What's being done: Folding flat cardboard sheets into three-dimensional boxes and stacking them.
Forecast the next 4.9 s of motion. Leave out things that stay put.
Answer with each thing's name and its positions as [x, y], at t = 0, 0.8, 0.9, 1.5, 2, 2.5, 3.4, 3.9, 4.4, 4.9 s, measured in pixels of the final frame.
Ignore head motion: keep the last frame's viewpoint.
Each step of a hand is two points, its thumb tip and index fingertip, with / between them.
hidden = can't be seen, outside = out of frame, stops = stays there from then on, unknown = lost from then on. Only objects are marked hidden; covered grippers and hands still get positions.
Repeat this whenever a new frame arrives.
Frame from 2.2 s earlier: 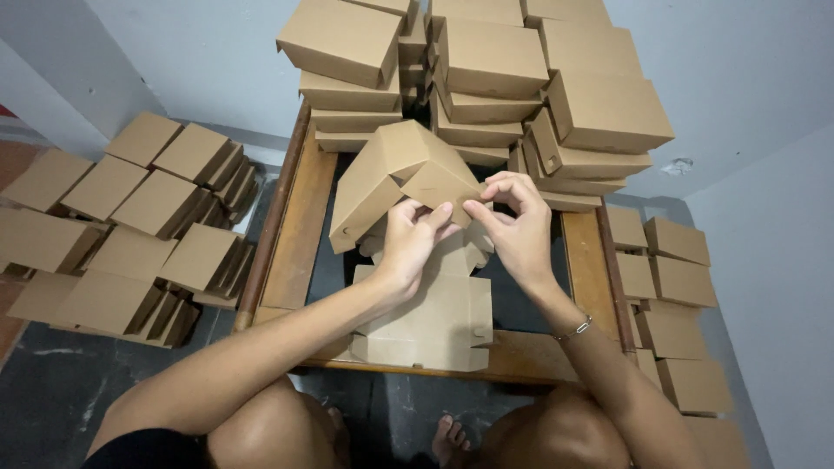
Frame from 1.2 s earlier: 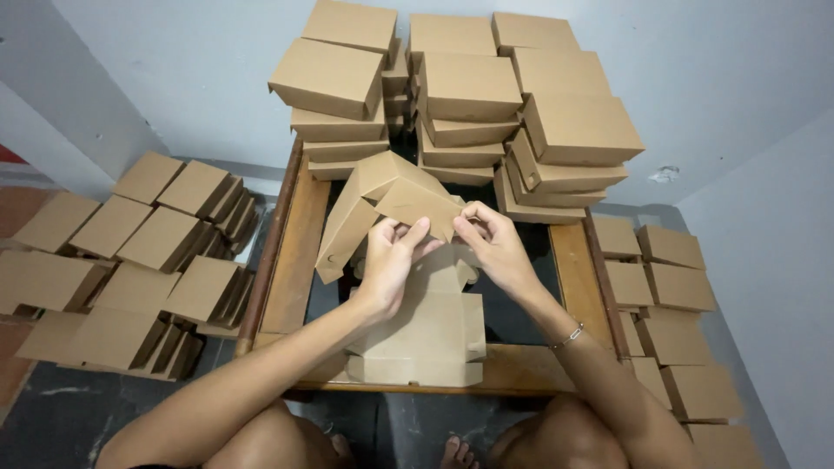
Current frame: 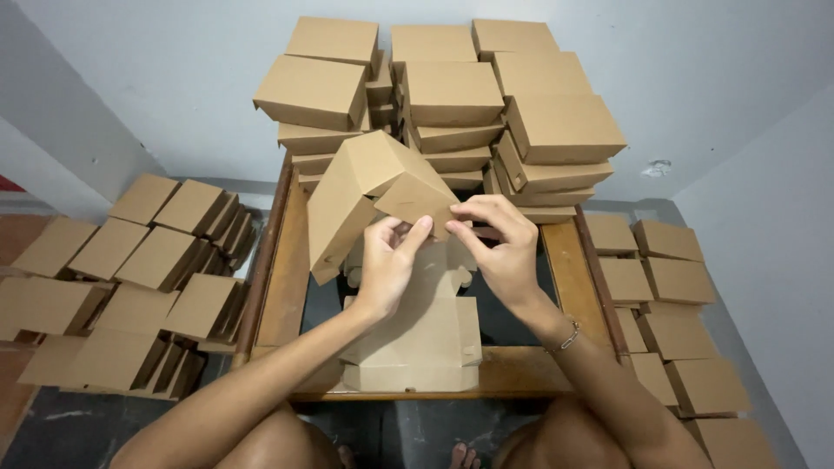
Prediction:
brown cardboard clamshell box: [378, 193] [358, 206] [364, 213] [374, 222] [437, 245] [431, 285] [396, 282] [391, 284] [398, 280] [415, 241]
left hand: [428, 219]/[432, 223] [392, 271]/[398, 258] [393, 267]/[399, 254] [395, 256]/[402, 246] [426, 257]/[434, 248] [392, 233]/[407, 223] [440, 248]/[450, 254] [435, 250]/[444, 241] [439, 236]/[440, 222] [454, 238]/[463, 229]
right hand: [451, 220]/[454, 204] [606, 294]/[622, 310] [603, 296]/[616, 310] [564, 296]/[547, 286] [544, 248]/[560, 199] [488, 232]/[489, 201] [442, 252]/[418, 215] [444, 251]/[447, 211] [452, 230]/[444, 192] [467, 220]/[474, 233]

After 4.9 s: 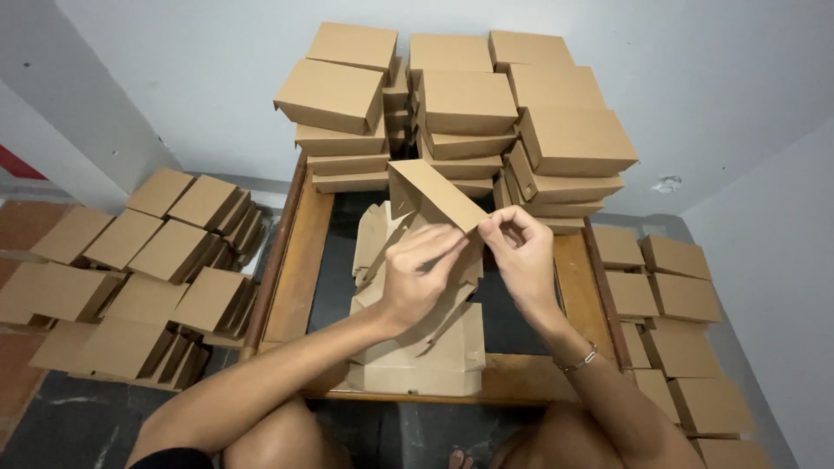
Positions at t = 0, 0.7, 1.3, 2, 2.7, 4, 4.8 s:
brown cardboard clamshell box: [427, 241] [417, 229] [441, 220] [445, 227] [451, 219] [441, 251] [427, 281]
left hand: [466, 239]/[475, 231] [469, 252]/[474, 244] [445, 217]/[444, 199] [456, 225]/[452, 203] [449, 219]/[449, 201] [464, 231]/[467, 204] [452, 239]/[450, 225]
right hand: [479, 223]/[485, 236] [477, 223]/[466, 223] [455, 223]/[472, 221] [456, 218]/[467, 218] [467, 208]/[478, 210] [487, 208]/[480, 200] [468, 219]/[466, 213]

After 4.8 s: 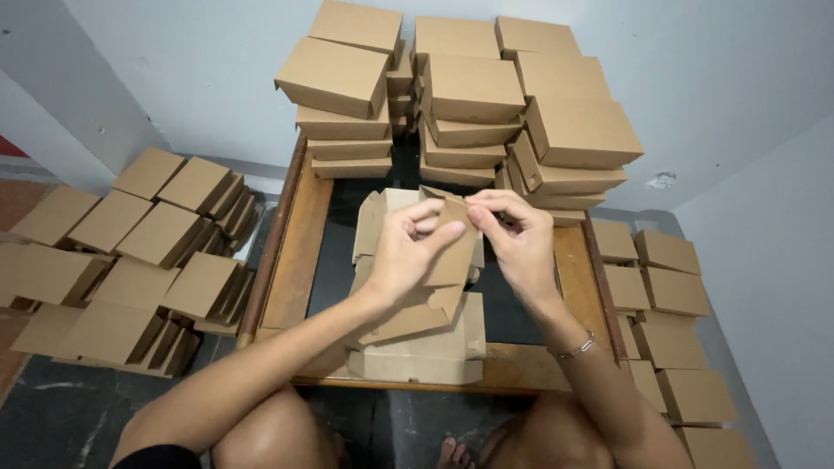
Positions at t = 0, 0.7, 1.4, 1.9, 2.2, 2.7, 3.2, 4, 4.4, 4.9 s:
brown cardboard clamshell box: [427, 271] [423, 224] [429, 228] [436, 223] [432, 205] [426, 168] [419, 195] [427, 172] [439, 173] [443, 191]
left hand: [454, 228]/[452, 214] [391, 170]/[407, 166] [424, 188]/[425, 171] [456, 211]/[451, 192] [452, 211]/[448, 193] [448, 210]/[453, 195] [443, 206]/[446, 196] [449, 216]/[453, 209] [457, 218]/[460, 213] [463, 218]/[461, 203]
right hand: [471, 209]/[470, 203] [455, 222]/[475, 176] [444, 256]/[456, 205] [463, 231]/[485, 200] [477, 220]/[482, 197] [474, 217]/[492, 188] [455, 224]/[468, 190] [459, 216]/[476, 210] [479, 210]/[495, 209] [493, 205]/[498, 183]

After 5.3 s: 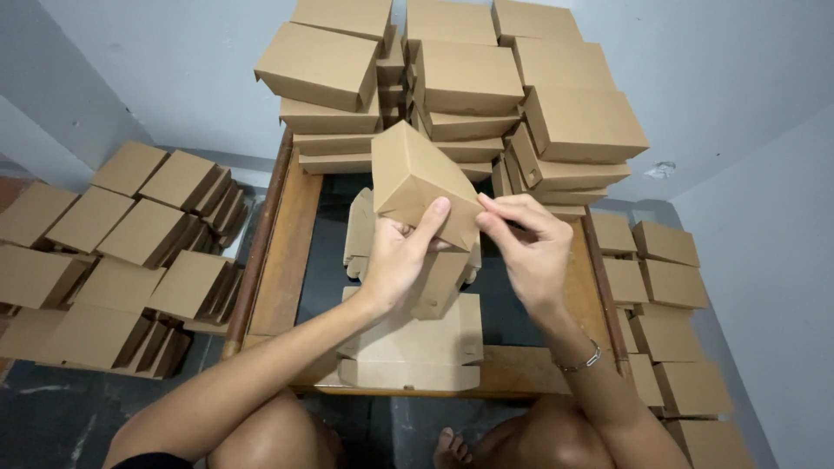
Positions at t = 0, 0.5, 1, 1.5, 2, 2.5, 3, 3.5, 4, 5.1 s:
brown cardboard clamshell box: [427, 206] [422, 200] [414, 178] [420, 199] [414, 237] [404, 228] [407, 232] [405, 230] [397, 215] [408, 218]
left hand: [445, 205]/[449, 199] [431, 197]/[440, 193] [447, 220]/[444, 205] [451, 262]/[454, 261] [415, 273]/[421, 275] [427, 220]/[430, 208] [443, 233]/[435, 219] [436, 231]/[427, 217] [443, 222]/[429, 218] [452, 249]/[460, 234]
right hand: [474, 216]/[481, 195] [457, 228]/[475, 190] [462, 224]/[478, 208] [504, 207]/[480, 214] [456, 240]/[457, 205] [442, 248]/[439, 204] [462, 245]/[451, 203] [467, 241]/[455, 201] [476, 220]/[467, 215] [471, 223]/[482, 224]

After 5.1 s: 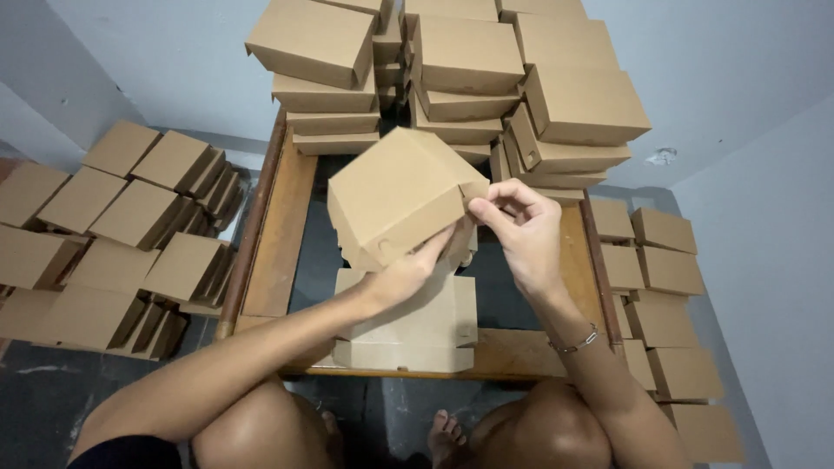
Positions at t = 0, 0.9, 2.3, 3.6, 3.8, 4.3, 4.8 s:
brown cardboard clamshell box: [404, 198] [416, 204] [413, 218] [384, 190] [388, 228] [396, 220] [413, 215]
left hand: [449, 231]/[458, 216] [454, 218]/[443, 209] [456, 224]/[442, 204] [446, 221]/[440, 198] [452, 246]/[457, 216] [451, 212]/[452, 210] [441, 258]/[438, 241]
right hand: [469, 204]/[480, 204] [461, 199]/[476, 198] [453, 200]/[465, 191] [460, 201]/[455, 172] [465, 199]/[453, 180] [428, 258]/[446, 182] [431, 254]/[475, 172]

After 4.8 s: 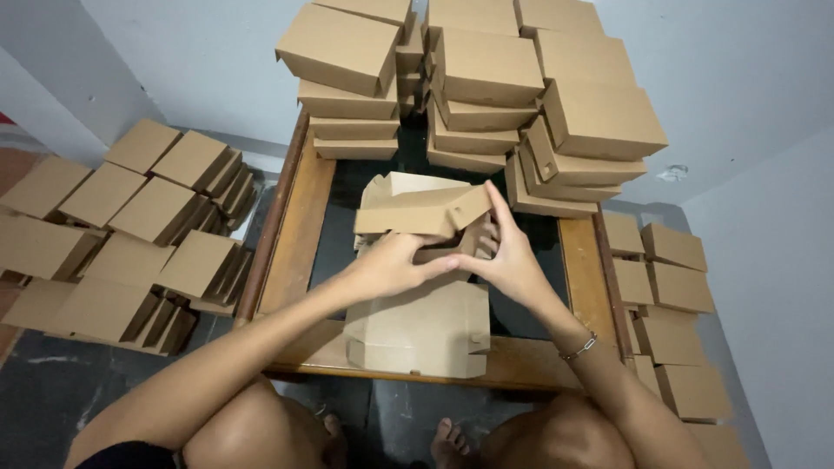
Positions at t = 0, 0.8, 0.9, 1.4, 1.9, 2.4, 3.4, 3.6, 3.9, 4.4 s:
brown cardboard clamshell box: [425, 221] [410, 218] [408, 216] [409, 206] [403, 224] [411, 229] [405, 222] [400, 211] [399, 201] [401, 203]
left hand: [451, 265]/[448, 248] [462, 204]/[457, 215] [454, 200]/[455, 213] [455, 193]/[454, 189] [459, 205]/[454, 197] [464, 209]/[459, 201] [455, 198]/[450, 195] [451, 196]/[450, 185] [447, 198]/[451, 191] [453, 207]/[456, 200]
right hand: [442, 260]/[487, 181] [457, 212]/[464, 189] [457, 209]/[463, 189] [467, 205]/[473, 190] [471, 207]/[472, 191] [483, 205]/[481, 199] [464, 192]/[466, 184] [463, 195]/[465, 187] [461, 203]/[468, 196] [457, 208]/[463, 200]

